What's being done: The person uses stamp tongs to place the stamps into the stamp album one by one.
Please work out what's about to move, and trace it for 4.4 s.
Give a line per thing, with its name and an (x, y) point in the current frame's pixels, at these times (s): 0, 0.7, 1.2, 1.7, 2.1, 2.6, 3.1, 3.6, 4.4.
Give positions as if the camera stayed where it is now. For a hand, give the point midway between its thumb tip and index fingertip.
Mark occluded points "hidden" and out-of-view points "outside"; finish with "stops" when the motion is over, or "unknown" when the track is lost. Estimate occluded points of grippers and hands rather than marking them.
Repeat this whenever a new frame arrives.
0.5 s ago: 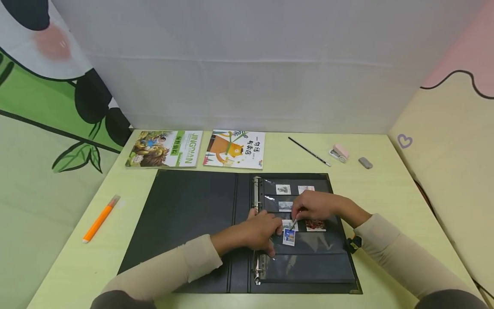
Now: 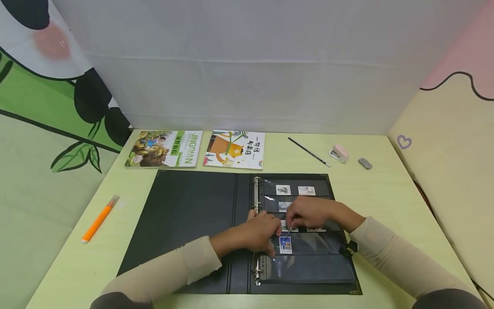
metal stamp tongs: (291, 227) (352, 210) (370, 226) (354, 208) (320, 212) (315, 228) (325, 220) (368, 220) (395, 236)
orange and yellow stamp: hidden (359, 236) (359, 236) (345, 219) (314, 226) (312, 245) stops
left hand: (269, 246) (268, 246) (268, 246) (268, 246) (268, 246) (268, 246) (270, 244) (273, 259) (271, 270)
right hand: (283, 227) (345, 208) (364, 223) (349, 207) (315, 209) (308, 225) (321, 216) (364, 218) (392, 233)

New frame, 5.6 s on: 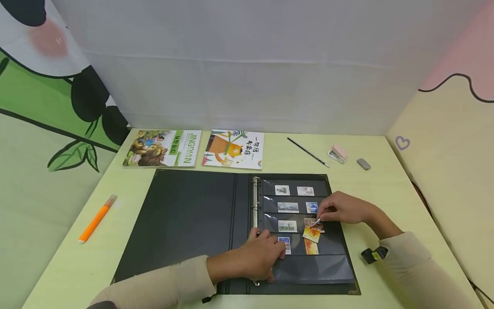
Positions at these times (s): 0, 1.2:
metal stamp tongs: (317, 221) (305, 258)
yellow stamp with red design: (312, 233) (302, 272)
right hand: (312, 219) (297, 254)

